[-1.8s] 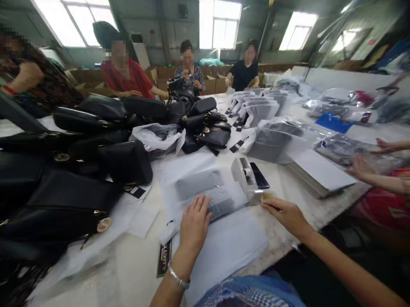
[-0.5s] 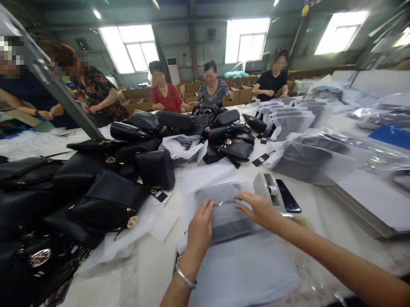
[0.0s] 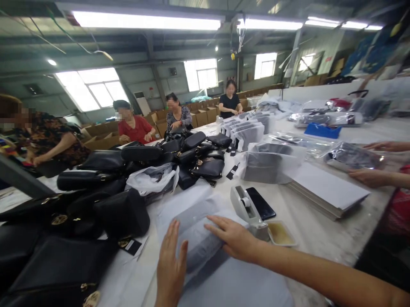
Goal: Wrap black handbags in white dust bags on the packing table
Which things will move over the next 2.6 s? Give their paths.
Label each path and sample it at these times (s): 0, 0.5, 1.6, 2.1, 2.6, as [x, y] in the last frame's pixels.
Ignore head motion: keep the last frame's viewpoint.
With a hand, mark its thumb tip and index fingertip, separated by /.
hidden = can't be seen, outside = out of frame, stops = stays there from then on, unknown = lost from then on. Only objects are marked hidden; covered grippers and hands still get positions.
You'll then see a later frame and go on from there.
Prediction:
black handbag wrapped in white sheet: [200, 239] [193, 202] [272, 176] [261, 158] [255, 158]
left hand: [183, 241]/[178, 223] [180, 223]/[172, 212] [218, 227]/[218, 218] unknown
right hand: [222, 244]/[205, 224] [206, 201]/[198, 195] [255, 189]/[253, 192] [251, 161]/[252, 169] [233, 170]/[233, 171]

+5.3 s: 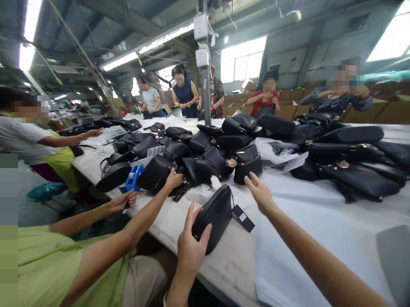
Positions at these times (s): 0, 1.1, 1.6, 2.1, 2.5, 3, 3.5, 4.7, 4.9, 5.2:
black handbag with strap and tag: [213, 217] hidden hidden hidden [380, 255] [330, 232] [318, 244] [323, 247] [323, 247] [323, 276]
black handbag with gold zipper: [248, 164] [282, 193] [270, 178] [205, 139] stops
white dust bag sheet: [304, 239] [304, 239] [304, 239] [304, 239] [304, 239] [304, 239] [304, 239] [331, 281] [335, 297] outside
left hand: [208, 225]/[194, 204] [284, 182]/[274, 182] [267, 170]/[263, 178] [255, 144]/[242, 129] [297, 230]/[314, 221] [253, 216]/[265, 217] [282, 208]/[286, 209] [291, 297]/[301, 304] outside [291, 278]/[290, 250]

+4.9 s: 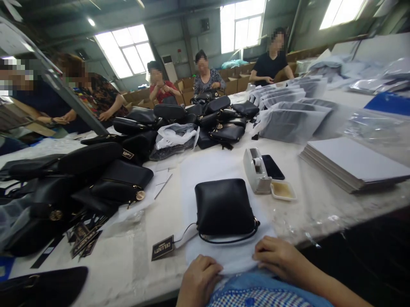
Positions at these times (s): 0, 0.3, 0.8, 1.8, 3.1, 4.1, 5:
black handbag with strap and tag: [224, 207] [224, 210] [218, 199] [220, 200] [221, 198] [221, 201] [221, 201]
white dust bag sheet: [224, 222] [224, 230] [224, 230] [224, 230] [209, 170] [208, 166] [211, 166]
left hand: [217, 272]/[221, 268] [204, 232]/[199, 211] [205, 220]/[197, 199] [204, 223]/[197, 200] [202, 218]/[200, 203] [190, 201]/[191, 191] [202, 178]/[207, 165]
right hand: [260, 258]/[254, 256] [255, 219]/[255, 200] [242, 202]/[240, 189] [225, 161]/[220, 155] [210, 156]/[210, 154] [210, 149]/[208, 152] [218, 162]/[213, 164]

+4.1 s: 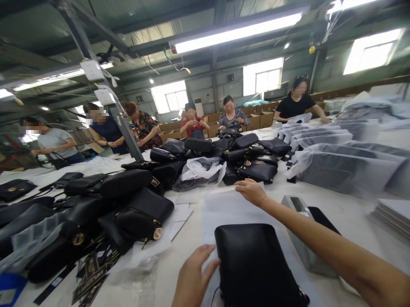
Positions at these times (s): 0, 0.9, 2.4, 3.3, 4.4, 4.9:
white dust bag sheet: [240, 215] [241, 212] [252, 235] [258, 262] [261, 283] [263, 290]
left hand: [217, 261]/[217, 245] [229, 226]/[235, 208] [228, 244]/[232, 229] [226, 290]/[232, 283] [253, 302]/[257, 276] outside/[261, 280]
right hand: [239, 189]/[236, 192] [251, 210]/[245, 211] [277, 247]/[269, 245] [305, 277]/[284, 269] outside outside

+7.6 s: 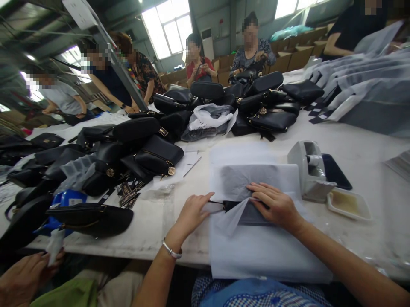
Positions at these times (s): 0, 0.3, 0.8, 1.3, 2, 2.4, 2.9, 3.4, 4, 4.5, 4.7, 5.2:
white dust bag sheet: [253, 194] [253, 192] [255, 193] [255, 191] [252, 186] stops
left hand: [208, 209]/[215, 193] [212, 200]/[217, 185] [229, 203]/[236, 202] [234, 192]/[237, 187] [245, 189]/[248, 176] [243, 181]/[242, 183] [245, 182]/[251, 177] [248, 193]/[258, 185] stops
right hand: [254, 199]/[251, 198] [253, 198]/[250, 197] [266, 195]/[261, 194] [263, 187]/[263, 187] [266, 184]/[262, 185] [265, 180]/[265, 180] [262, 178]/[262, 175] [324, 173]/[324, 169] [341, 180]/[334, 179] [329, 194]/[324, 198] [342, 205]/[332, 205] [274, 181]/[281, 181]

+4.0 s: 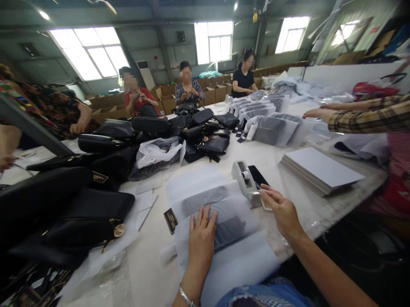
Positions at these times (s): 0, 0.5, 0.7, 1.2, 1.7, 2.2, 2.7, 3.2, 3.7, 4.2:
left hand: [211, 226]/[217, 213] [211, 225]/[216, 213] [211, 225]/[216, 213] [211, 226]/[216, 213] [210, 225]/[216, 213] [210, 226]/[216, 214] [211, 225]/[216, 214] [207, 224]/[214, 211] [196, 216]/[195, 200] [192, 215]/[192, 198]
right hand: [262, 193]/[259, 192] [260, 202]/[259, 205] [268, 209]/[264, 210] [226, 206]/[231, 203] [230, 182]/[233, 179] [253, 186]/[252, 190] [262, 206]/[258, 207] [270, 207]/[264, 207] [209, 218]/[214, 216] [201, 216]/[201, 201]

